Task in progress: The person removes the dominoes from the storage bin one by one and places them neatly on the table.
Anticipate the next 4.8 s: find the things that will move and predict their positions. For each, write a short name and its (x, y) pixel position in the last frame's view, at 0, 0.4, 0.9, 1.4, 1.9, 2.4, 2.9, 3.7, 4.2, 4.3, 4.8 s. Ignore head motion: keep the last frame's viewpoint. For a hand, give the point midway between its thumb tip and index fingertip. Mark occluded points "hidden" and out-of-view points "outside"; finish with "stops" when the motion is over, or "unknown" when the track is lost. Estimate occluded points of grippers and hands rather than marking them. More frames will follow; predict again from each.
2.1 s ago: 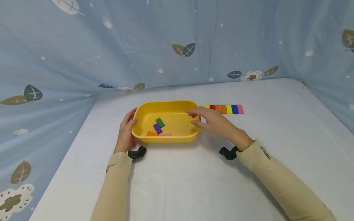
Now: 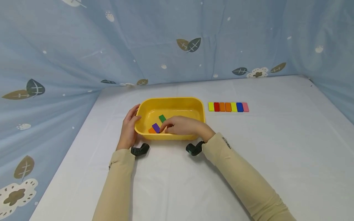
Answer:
pink domino: hidden (177, 121) (194, 98) (204, 93) (205, 101) (204, 106) stops
right hand: (161, 132) (169, 119) (190, 98) (201, 93) (203, 101) (203, 106) (204, 107) (205, 104) (197, 92) (193, 93) (165, 119)

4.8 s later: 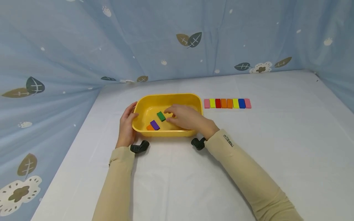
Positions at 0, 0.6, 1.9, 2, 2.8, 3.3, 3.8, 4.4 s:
green domino: (161, 116) (161, 116) (156, 126) (156, 126) (161, 129) hidden hidden (178, 113)
right hand: (165, 117) (151, 128) (159, 140) (157, 139) (154, 137) (158, 139) (159, 135) (173, 114)

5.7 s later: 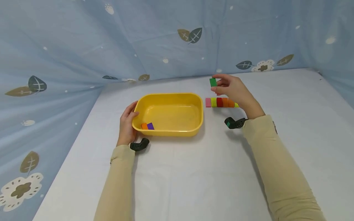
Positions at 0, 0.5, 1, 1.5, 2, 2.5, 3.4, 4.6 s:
green domino: (213, 83) (238, 90) (257, 95) (258, 101) (256, 101) (255, 101) hidden (256, 102)
right hand: (212, 82) (238, 89) (257, 93) (258, 101) (256, 102) (256, 100) (227, 94) (155, 109)

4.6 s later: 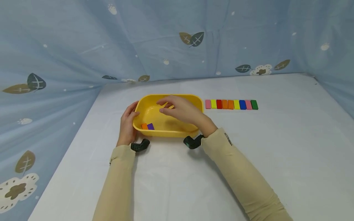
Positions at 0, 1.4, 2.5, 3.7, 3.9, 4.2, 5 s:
orange domino: (145, 126) (144, 126) hidden (201, 106) (212, 100) (227, 92) (257, 91)
right hand: (157, 109) (142, 137) (175, 138) (199, 105) (210, 97) (227, 89) (259, 85)

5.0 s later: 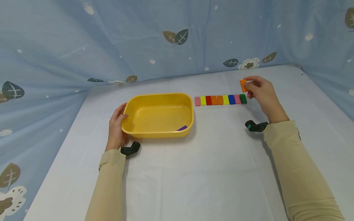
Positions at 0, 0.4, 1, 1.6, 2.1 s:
orange domino: (244, 85) (250, 92) (250, 97) stops
right hand: (245, 80) (251, 87) (251, 93) (251, 93) (250, 84)

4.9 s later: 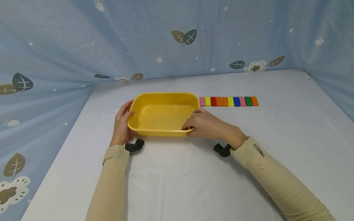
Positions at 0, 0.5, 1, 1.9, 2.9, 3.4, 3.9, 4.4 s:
purple domino: hidden (190, 127) (193, 121) (235, 89) (264, 100) (261, 101) stops
right hand: (184, 135) (186, 134) (189, 121) (235, 82) (265, 95) (263, 97) stops

